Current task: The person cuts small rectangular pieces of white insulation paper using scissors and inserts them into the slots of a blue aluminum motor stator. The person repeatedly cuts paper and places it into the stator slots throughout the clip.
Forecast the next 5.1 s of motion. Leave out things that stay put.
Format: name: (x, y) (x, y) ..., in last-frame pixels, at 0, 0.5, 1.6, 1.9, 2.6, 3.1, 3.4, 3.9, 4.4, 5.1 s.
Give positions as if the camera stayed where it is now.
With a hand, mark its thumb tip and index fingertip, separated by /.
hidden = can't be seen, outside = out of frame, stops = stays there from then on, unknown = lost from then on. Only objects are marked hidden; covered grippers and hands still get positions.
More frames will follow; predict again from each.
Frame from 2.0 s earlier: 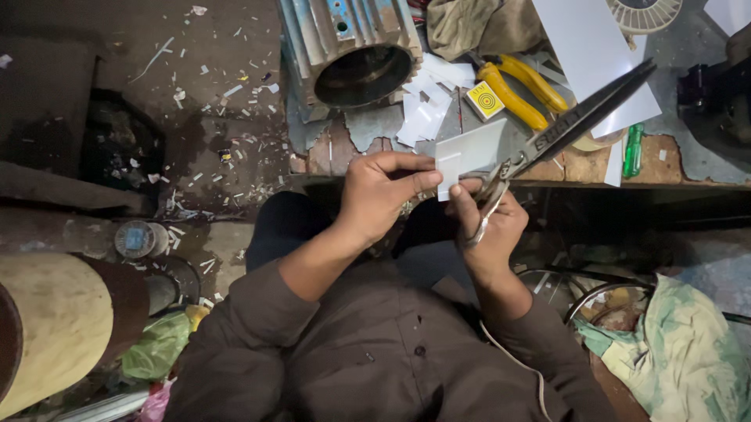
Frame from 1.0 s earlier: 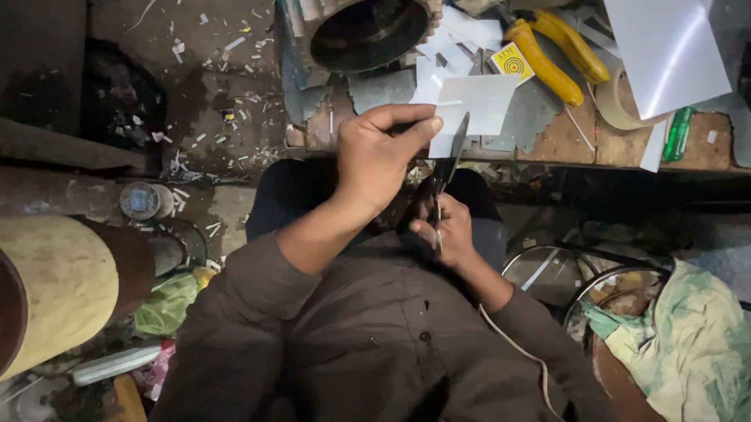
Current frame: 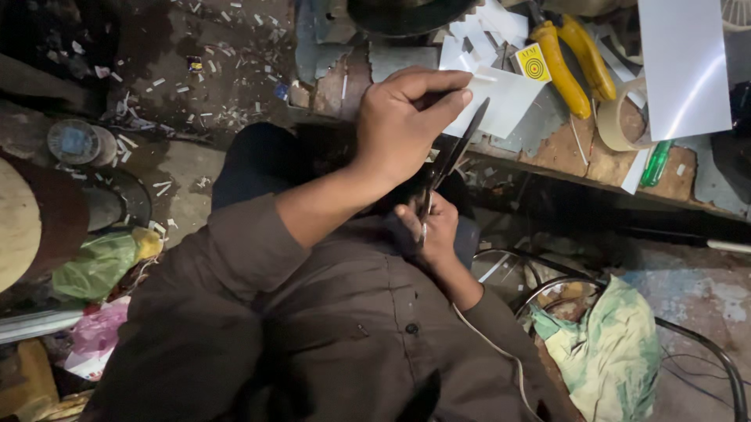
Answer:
large metal scissors: (446, 166) (450, 160) (619, 195) (609, 229) (609, 183) (615, 183) (621, 193) (616, 187) (603, 163) (455, 178)
small white insulation paper strip: (469, 105) (473, 107) (512, 180) (512, 205) (492, 168) (500, 166) (501, 172) (493, 171) (494, 160) (485, 119)
larger white insulation paper piece: (502, 100) (503, 101) (552, 85) (546, 92) (534, 107) (496, 117) (497, 110) (505, 123) (529, 133) (520, 86)
left hand: (464, 96)/(463, 79) (465, 101)/(463, 82) (513, 83)/(553, 42) (531, 73)/(552, 65) (501, 109)/(497, 106) (478, 116)/(486, 100) (480, 131)/(485, 90) (482, 127)/(482, 116) (486, 150)/(489, 136) (477, 110)/(476, 93)
right hand: (396, 207)/(414, 214) (400, 200)/(412, 211) (508, 195)/(501, 204) (505, 220)/(503, 227) (492, 190)/(497, 190) (502, 184)/(501, 185) (503, 190)/(504, 191) (496, 190)/(498, 189) (499, 171)/(500, 170) (410, 228)/(431, 217)

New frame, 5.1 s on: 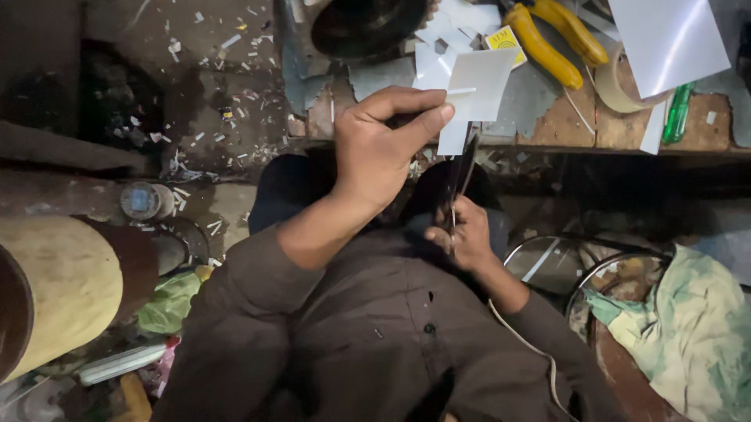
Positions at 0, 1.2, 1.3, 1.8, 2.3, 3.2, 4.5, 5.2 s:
large metal scissors: (460, 179) (464, 176) (467, 171) (458, 168) (459, 155) (567, 239) hidden hidden
small white insulation paper strip: (455, 122) (463, 125) (464, 127) (466, 122) (469, 113) (518, 201) (406, 228) (417, 239)
larger white insulation paper piece: (480, 86) (490, 108) (490, 110) (495, 113) hidden hidden hidden hidden
left hand: (445, 115)/(442, 100) (456, 114)/(454, 98) (457, 116)/(453, 101) (462, 108)/(458, 92) (465, 101)/(460, 80) (496, 89)/(524, 66) (394, 236)/(392, 223) (401, 249)/(396, 235)
right hand: (423, 234)/(445, 222) (415, 222)/(437, 224) (419, 220)/(437, 222) (413, 214)/(433, 222) (419, 204)/(434, 218) (520, 201)/(551, 183) (470, 191)/(480, 169) (413, 253)/(415, 239)

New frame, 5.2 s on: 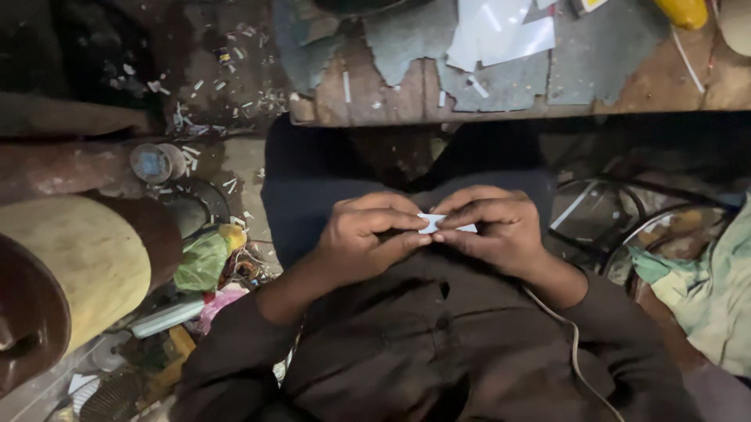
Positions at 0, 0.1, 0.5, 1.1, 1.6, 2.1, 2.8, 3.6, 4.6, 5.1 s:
blue finned motor stator: (364, 4) (364, 4) (364, 4) outside (417, 60) (428, 73) (367, 61) (366, 53) (403, 12) (403, 12)
small white insulation paper strip: (444, 223) (440, 221) (459, 187) (488, 188) hidden hidden hidden hidden hidden hidden
small white insulation paper strip: hidden outside hidden hidden hidden hidden hidden hidden (553, 157) (519, 133)
left hand: (424, 237)/(418, 222) (422, 234)/(415, 223) (412, 205)/(377, 159) outside (428, 107)/outside (374, 103)/outside (268, 58)/(282, 10) (274, 52)/(293, 11) (551, 189)/(586, 165) (550, 187)/(541, 165)
right hand: (440, 235)/(442, 220) (439, 233)/(441, 220) (462, 205)/(477, 199) (492, 196)/(511, 205) (426, 97)/(450, 101) (419, 82)/(463, 97) (423, 96)/(445, 92) (534, 107)/(561, 76) (564, 183)/(555, 145) (536, 164)/(557, 146)

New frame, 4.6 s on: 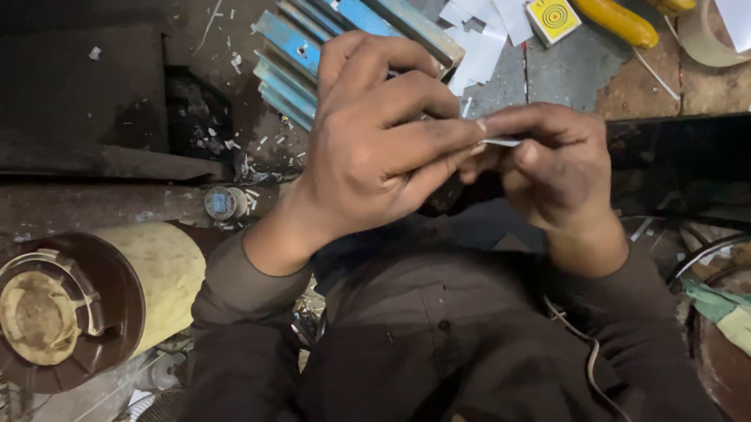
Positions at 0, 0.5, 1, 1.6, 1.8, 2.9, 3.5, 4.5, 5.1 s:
blue finned motor stator: (352, 53) (352, 53) (364, 68) (366, 70) (362, 73) (365, 69) (321, 63) stops
small white insulation paper strip: (498, 142) (480, 128) (452, 127) (428, 127) (422, 127) (451, 98) (454, 122) (471, 105) (452, 95)
left hand: (467, 151)/(474, 126) (462, 148)/(450, 131) (386, 104)/(368, 14) (388, 98)/(349, 25) (380, 105)/(342, 24) (384, 107)/(345, 1) (419, 135)/(435, 110) (442, 121)/(428, 95) (437, 109)/(425, 103)
right hand: (498, 156)/(491, 130) (477, 145)/(497, 133) (404, 126)/(420, 130) (396, 110)/(414, 105) (416, 124)/(425, 105) (439, 101)/(456, 87) (455, 148)/(449, 118) (495, 118)/(504, 118) (438, 120)/(452, 97)

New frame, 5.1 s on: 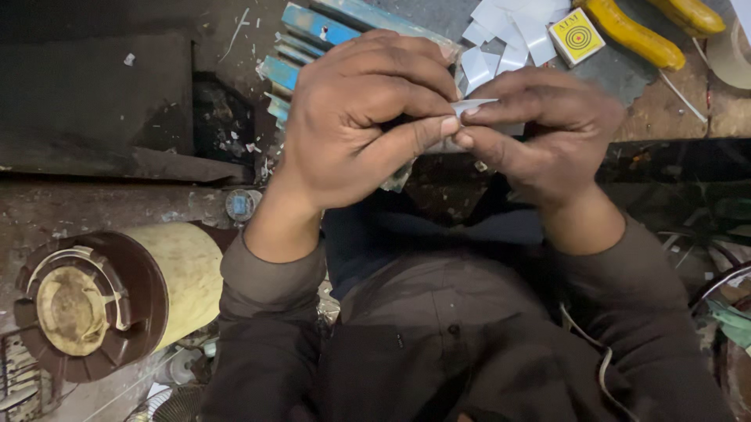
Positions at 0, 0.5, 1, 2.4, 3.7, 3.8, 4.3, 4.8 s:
small white insulation paper strip: (472, 108) (446, 112) hidden hidden hidden hidden hidden hidden
small white insulation paper strip: hidden hidden hidden hidden (479, 85) (478, 94) (515, 73) (415, 156)
left hand: (457, 121)/(446, 116) (457, 172)/(447, 47) (455, 178)/(447, 45) (467, 170)/(447, 66) (472, 162)/(450, 69) (471, 160)/(451, 70) (464, 153)/(443, 76) (452, 124)/(446, 101)
right hand: (457, 131)/(471, 109) (447, 126)/(466, 117) (413, 141)/(429, 127) (423, 136)/(444, 122) (481, 166)/(493, 102) (479, 165)/(481, 118) (554, 73)/(565, 70) (537, 129)/(534, 102)

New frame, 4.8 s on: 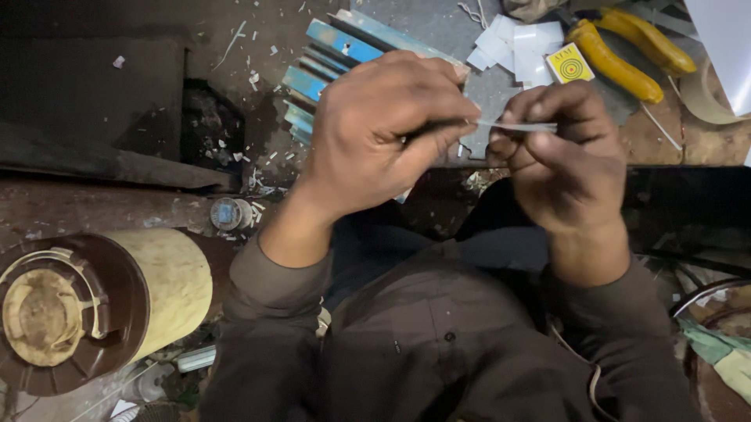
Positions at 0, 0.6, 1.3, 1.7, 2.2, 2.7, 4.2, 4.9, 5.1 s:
blue finned motor stator: (373, 90) (373, 90) (387, 91) (385, 89) (387, 89) (388, 91) (382, 78) (396, 88) (397, 86)
small white insulation paper strip: (514, 125) (555, 108) hidden hidden hidden (462, 139) hidden hidden hidden
left hand: (470, 130)/(468, 109) (478, 151)/(461, 129) (494, 157)/(490, 75) (491, 155)/(484, 76) (493, 154)/(485, 79) (492, 156)/(479, 84) (311, 17)/outside (387, 160)/(369, 103) (428, 160)/(395, 104)
right hand: (543, 140)/(541, 117) (489, 144)/(504, 133) (417, 152)/(431, 150) (410, 157)/(424, 149) (416, 159)/(424, 149) (425, 157)/(434, 153) (486, 55)/(502, 22) (516, 105)/(536, 77) (520, 147)/(547, 111)

